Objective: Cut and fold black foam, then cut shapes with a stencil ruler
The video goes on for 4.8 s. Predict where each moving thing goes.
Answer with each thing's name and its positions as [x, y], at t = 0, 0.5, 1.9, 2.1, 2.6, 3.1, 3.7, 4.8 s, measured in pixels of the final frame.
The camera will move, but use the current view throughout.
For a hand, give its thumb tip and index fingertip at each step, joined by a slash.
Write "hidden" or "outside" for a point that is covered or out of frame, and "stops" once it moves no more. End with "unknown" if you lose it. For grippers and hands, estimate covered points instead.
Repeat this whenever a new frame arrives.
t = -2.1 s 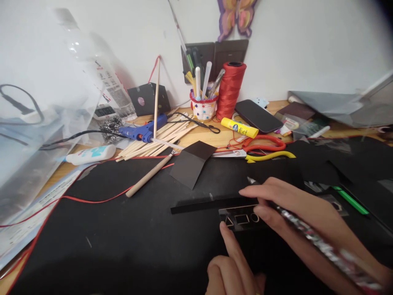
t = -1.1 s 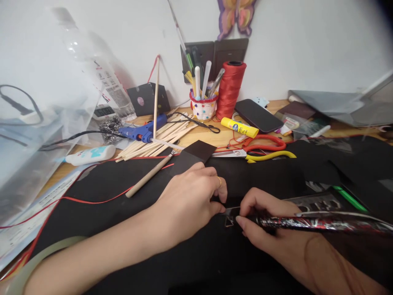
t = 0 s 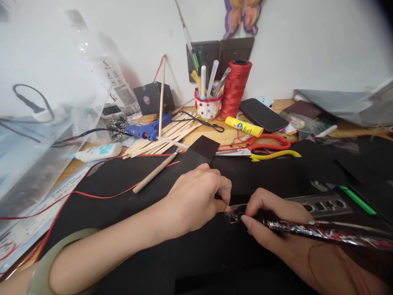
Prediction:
patterned black and red pen: [319, 232] [317, 240] [327, 218] [327, 211] [337, 189] [336, 201] [341, 208] [347, 222]
clear stencil ruler: [295, 207] [291, 207] [294, 207] [293, 205] [290, 210] [288, 213] stops
left hand: [227, 203]/[223, 208] [224, 203]/[223, 208] [225, 204]/[224, 209] [225, 205]/[224, 209] [229, 205]/[230, 210] [233, 205]/[240, 214] stops
right hand: [248, 214]/[252, 224] [247, 217]/[253, 228] [245, 215]/[256, 222] [246, 213]/[256, 221] [258, 201]/[267, 208] [254, 207]/[262, 214] [254, 210]/[264, 223] [259, 207]/[272, 216]

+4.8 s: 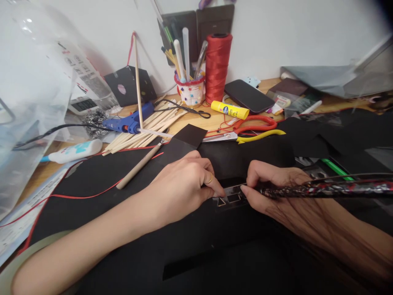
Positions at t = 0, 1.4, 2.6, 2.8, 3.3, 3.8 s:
patterned black and red pen: [325, 190] [340, 156] [340, 178] [340, 191] [317, 214] [338, 202]
clear stencil ruler: [270, 188] [262, 190] [270, 189] [269, 188] [271, 189] [281, 191]
left hand: [213, 189]/[226, 198] [215, 187]/[227, 198] [207, 185]/[239, 196] [206, 187]/[240, 196] [213, 181]/[240, 187] [213, 179]/[227, 174]
right hand: [245, 187]/[257, 195] [260, 171]/[274, 183] [256, 184]/[270, 192] [252, 187]/[264, 195] [273, 198]/[266, 175] [302, 172]/[293, 168]

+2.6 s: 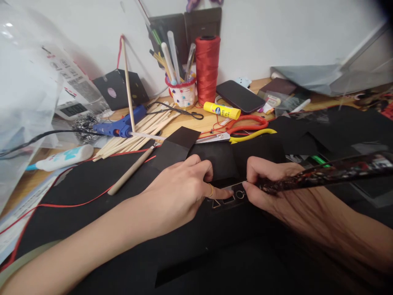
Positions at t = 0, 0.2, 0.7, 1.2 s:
patterned black and red pen: [325, 175] [325, 188] [307, 211] [326, 198]
clear stencil ruler: [261, 188] [260, 187] [263, 188] [273, 189]
left hand: [201, 187]/[233, 196] [200, 188]/[233, 196] [206, 182]/[233, 187] [206, 180]/[220, 175]
right hand: [248, 183]/[261, 191] [244, 187]/[256, 194] [265, 196]/[259, 174] [291, 170]/[284, 166]

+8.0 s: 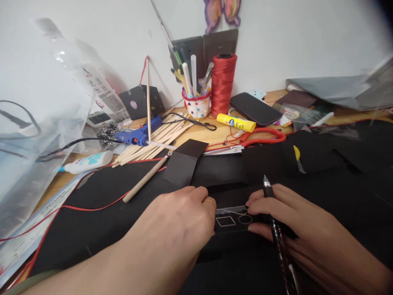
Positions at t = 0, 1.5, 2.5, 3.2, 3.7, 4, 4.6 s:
patterned black and red pen: [278, 236] hidden [315, 225] [306, 208] [303, 203] [310, 197] [314, 205]
clear stencil ruler: [221, 220] [222, 227] [216, 232] [217, 232] [216, 234] [218, 230] [219, 233]
left hand: [204, 223]/[205, 228] [204, 232]/[207, 231] [208, 231]/[205, 230] [209, 231]/[204, 231] [207, 231]/[206, 229] [207, 231]/[205, 229] [211, 231]/[205, 234]

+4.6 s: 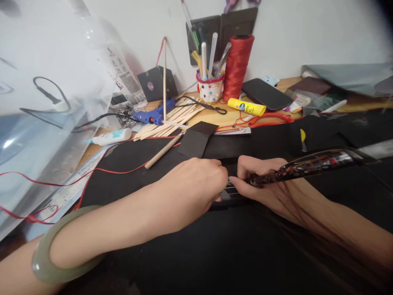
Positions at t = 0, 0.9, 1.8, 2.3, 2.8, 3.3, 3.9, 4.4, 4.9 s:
patterned black and red pen: [310, 166] [327, 166] [359, 150] [345, 144] [337, 166] [382, 138] [380, 153] [365, 155] [344, 164]
clear stencil ruler: [226, 193] [227, 191] [229, 190] [231, 192] [230, 191] [230, 193] [227, 191] [220, 173] [219, 174]
left hand: [220, 192]/[215, 194] [218, 193]/[214, 193] [217, 191]/[218, 191] [217, 192]/[244, 193] [214, 188]/[238, 193] [225, 188]/[237, 195] [215, 198]/[221, 190] [202, 177]/[210, 170] [202, 175]/[205, 170]
right hand: [232, 179]/[245, 185] [237, 181]/[247, 183] [251, 170]/[265, 173] [262, 168]/[278, 171] [257, 177]/[276, 181] [276, 147]/[298, 162] [276, 144]/[272, 157] [285, 136]/[279, 145] [274, 148]/[272, 150]

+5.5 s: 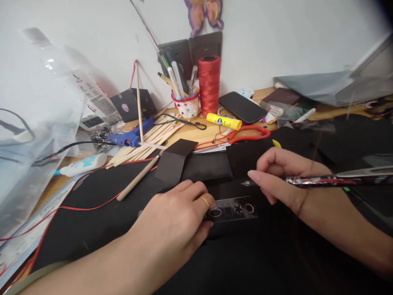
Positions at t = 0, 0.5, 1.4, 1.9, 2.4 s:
patterned black and red pen: [322, 181] [325, 188] [327, 187] [333, 187] [333, 183]
clear stencil ruler: [212, 211] [212, 214] [182, 227] [187, 224] [183, 222]
left hand: [207, 216]/[211, 213] [208, 221]/[211, 215] [205, 242]/[217, 227] [211, 238]/[220, 224] [213, 225]/[219, 220]
right hand: [248, 173]/[259, 182] [244, 187]/[260, 188] [252, 189]/[267, 191] [249, 189]/[263, 190] [240, 195]/[260, 201]

